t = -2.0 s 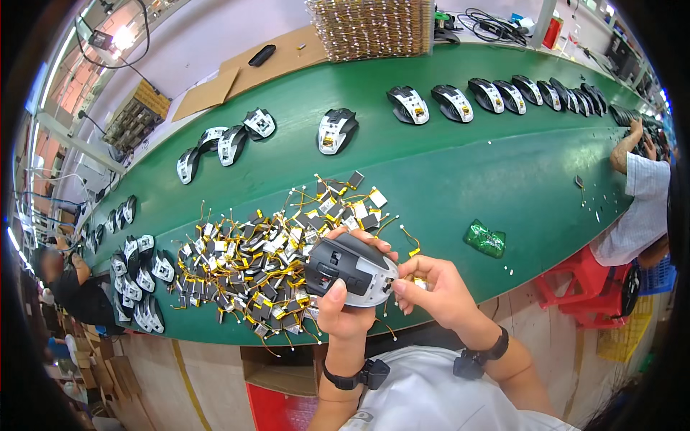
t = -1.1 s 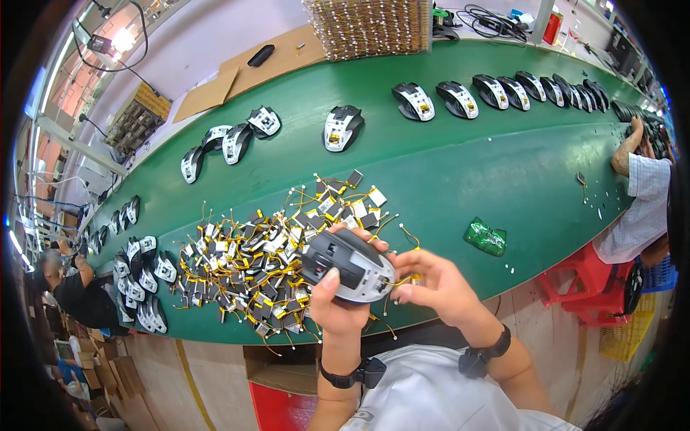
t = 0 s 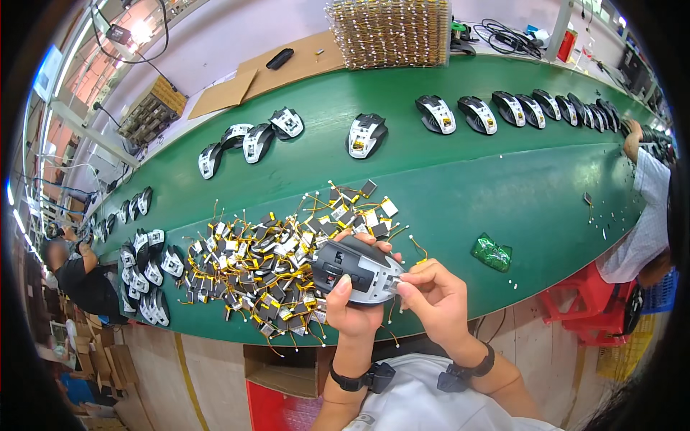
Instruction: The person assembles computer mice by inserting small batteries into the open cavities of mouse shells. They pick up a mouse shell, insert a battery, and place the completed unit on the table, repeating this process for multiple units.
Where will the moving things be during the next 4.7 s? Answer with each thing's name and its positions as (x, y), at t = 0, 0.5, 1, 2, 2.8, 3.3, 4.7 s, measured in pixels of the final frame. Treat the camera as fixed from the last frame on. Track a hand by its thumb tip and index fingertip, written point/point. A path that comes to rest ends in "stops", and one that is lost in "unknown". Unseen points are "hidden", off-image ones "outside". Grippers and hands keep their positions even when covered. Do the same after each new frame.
small silver battery with wires: (397, 283) (396, 284) (399, 283) (390, 291) (387, 283) (376, 277) (372, 281)
left hand: (345, 285)/(347, 232) (349, 291)/(350, 231) (364, 283)/(362, 231) (341, 269)/(370, 240) (334, 268)/(352, 239) (318, 261)/(350, 240) (324, 255)/(356, 238)
right hand: (401, 288)/(402, 279) (399, 288)/(404, 282) (405, 280)/(410, 280) (389, 298)/(415, 285) (391, 287)/(396, 281) (386, 308)/(378, 287) (395, 296)/(374, 284)

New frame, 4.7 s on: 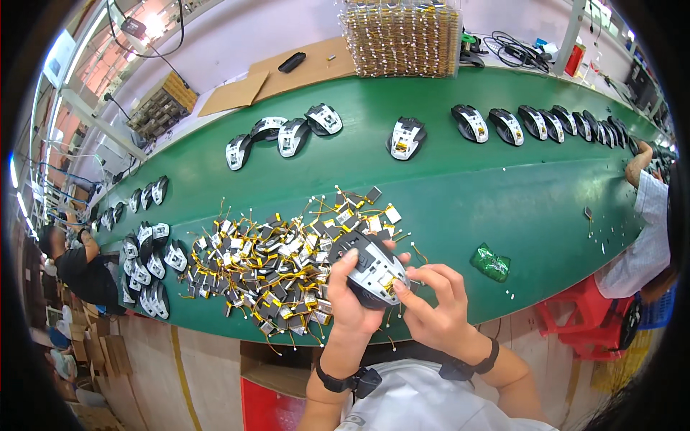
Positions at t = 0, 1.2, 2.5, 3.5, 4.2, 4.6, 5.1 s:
black and white mouse shell: (370, 269) (386, 151) stops
black and white mouse shell: (323, 120) (342, 119) (347, 290) (354, 295) (353, 292) (348, 295) (342, 298)
small silver battery with wires: (389, 283) (383, 157) stops
small silver battery with wires: hidden (423, 281) (404, 303) (398, 289) (401, 289) (402, 290) (400, 296)
left hand: (345, 253)/(378, 237) (353, 126)/(324, 115) (323, 280)/(364, 252) (331, 279)/(372, 267) (331, 277)/(367, 265) (323, 284)/(372, 268) (315, 306)/(348, 253)
right hand: (414, 300)/(397, 286) (428, 291)/(432, 274) (403, 317)/(405, 309) (405, 325)/(399, 315) (401, 318)/(402, 312) (403, 323)/(393, 320) (393, 321)/(391, 325)

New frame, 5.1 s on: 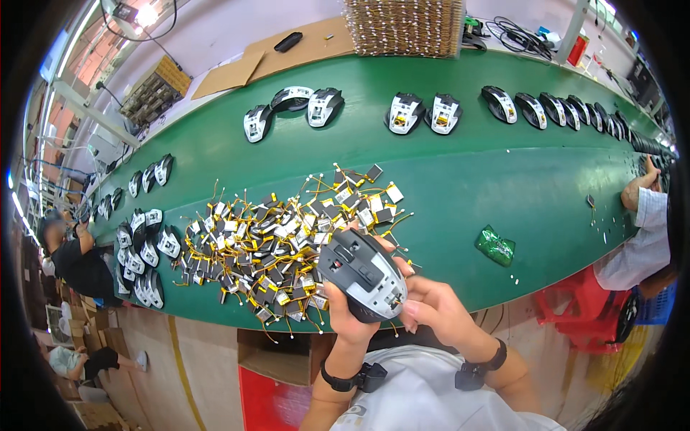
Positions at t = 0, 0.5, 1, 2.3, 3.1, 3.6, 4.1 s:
black and white mouse shell: (362, 276) (369, 277) (368, 264) (356, 272) (365, 267) (378, 270) (364, 263)
small silver battery with wires: (411, 275) (410, 282) (408, 289) (396, 288) (392, 298) (399, 291) (390, 284)
left hand: (320, 288)/(353, 226) (335, 295)/(359, 228) (327, 260)/(361, 223) (318, 291)/(335, 233) (331, 275)/(368, 226) (338, 266)/(380, 229) (326, 256)/(366, 230)
right hand: (404, 303)/(400, 308) (400, 304)/(393, 316) (420, 285)/(413, 270) (398, 288)/(404, 290) (394, 305)/(404, 295) (402, 299)/(414, 290) (396, 292)/(397, 282)

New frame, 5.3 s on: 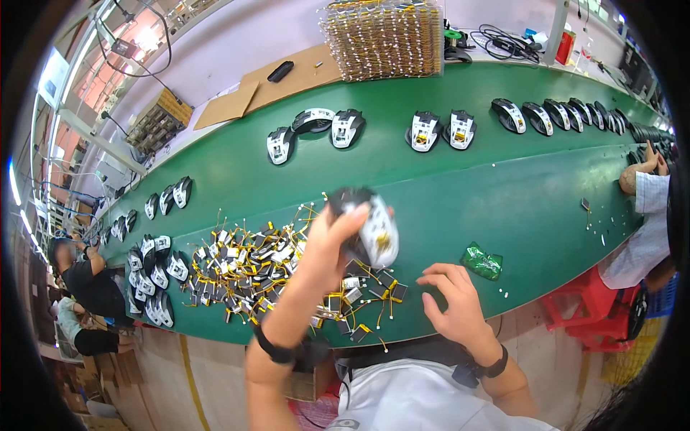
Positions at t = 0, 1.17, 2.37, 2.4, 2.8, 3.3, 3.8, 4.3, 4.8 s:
black and white mouse shell: (364, 226) (427, 128) stops
black and white mouse shell: (346, 128) (351, 122) (336, 307) (338, 305) (335, 285) (334, 283) (345, 285) (351, 287) (346, 278)
small silver battery with wires: (381, 240) (428, 141) stops
small silver battery with wires: hidden (371, 288) (371, 288) (371, 288) (374, 269) (374, 268) (376, 266) hidden hidden
left hand: (364, 208)/(372, 199) (363, 131)/(329, 123) (315, 319)/(341, 290) (316, 316)/(343, 289) (334, 306)/(336, 274) (339, 311)/(329, 280) (350, 318)/(332, 285) (359, 325)/(332, 291) (342, 309)/(335, 278)
right hand: (427, 297)/(426, 283) (388, 306)/(389, 280) (428, 289)/(432, 283) (427, 288)/(431, 282) (404, 313)/(403, 314) (388, 305)/(396, 303) (386, 300)/(397, 298) (387, 298)/(397, 296) (387, 299)/(389, 288)

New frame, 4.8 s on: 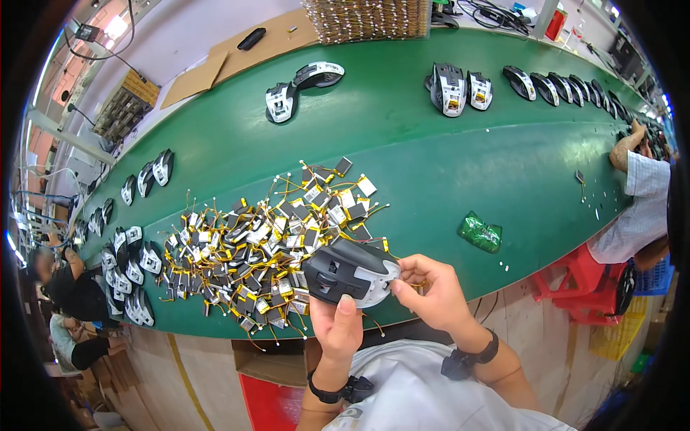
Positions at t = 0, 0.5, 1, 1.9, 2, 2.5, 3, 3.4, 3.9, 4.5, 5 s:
black and white mouse shell: (351, 274) (358, 275) (341, 262) (342, 253) (341, 252) (351, 253) (359, 256) (356, 257) (352, 258) (352, 263) (344, 254)
small silver battery with wires: hidden hidden (408, 280) (382, 263) (387, 265) (393, 265) (401, 268) (397, 261) (386, 279) (382, 281) (376, 271)
left hand: (343, 302)/(330, 264) (354, 301)/(336, 262) (309, 271)/(325, 246) (338, 261)/(337, 242) (335, 261)/(335, 242) (358, 275)/(339, 245) (357, 278)/(346, 247) (355, 276)/(347, 246) (342, 262)/(350, 239) (353, 262)/(357, 241) (339, 250)/(347, 230)
right hand: (391, 285)/(392, 271) (389, 288)/(399, 282) (413, 285)/(412, 264) (389, 275)/(392, 262) (389, 268)/(393, 259) (407, 262)/(411, 255) (415, 267)/(419, 260) (407, 266)/(412, 258) (399, 284)/(405, 267) (395, 280)/(405, 272) (395, 283)/(397, 273)

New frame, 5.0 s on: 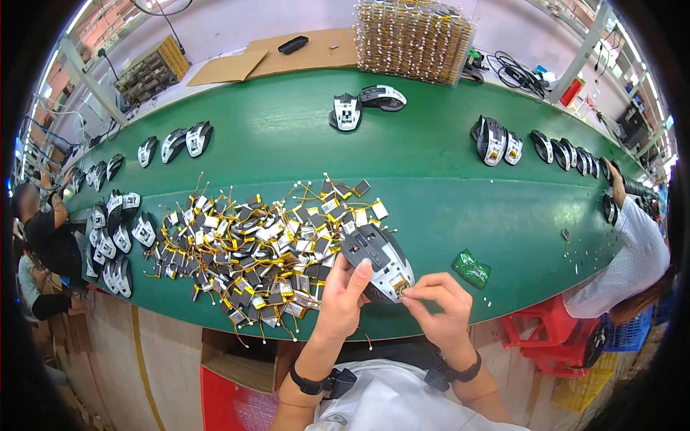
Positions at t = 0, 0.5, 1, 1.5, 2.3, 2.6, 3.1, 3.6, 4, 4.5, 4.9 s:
black and white mouse shell: (377, 263) (372, 261) (383, 269) (405, 270) (453, 142) stops
black and white mouse shell: (382, 98) (382, 98) (382, 98) (382, 98) (382, 98) (430, 88) (465, 108) (364, 266) (375, 298) (348, 281) (334, 277)
small silver battery with wires: (398, 284) (394, 278) (403, 289) (421, 291) (456, 151) stops
small silver battery with wires: hidden hidden hidden hidden (367, 279) (375, 275) (420, 279) (421, 271) (418, 251) stops
left hand: (364, 261)/(370, 247) (351, 256)/(364, 246) (363, 262)/(376, 253) (386, 265)/(393, 253) (440, 126)/(428, 133) (401, 115)/(380, 88) (405, 144)/(417, 114) (352, 290)/(343, 235) (374, 321)/(369, 277) (340, 276)/(339, 234) (321, 273)/(321, 237)
right hand: (405, 301)/(411, 291) (408, 304)/(396, 286) (418, 303)/(409, 297) (428, 298)/(421, 293) (398, 289)/(403, 279) (400, 284)/(405, 275) (425, 266)/(430, 257) (435, 246)/(435, 239) (416, 275)/(415, 265) (388, 283)/(388, 272) (379, 292)/(384, 279)

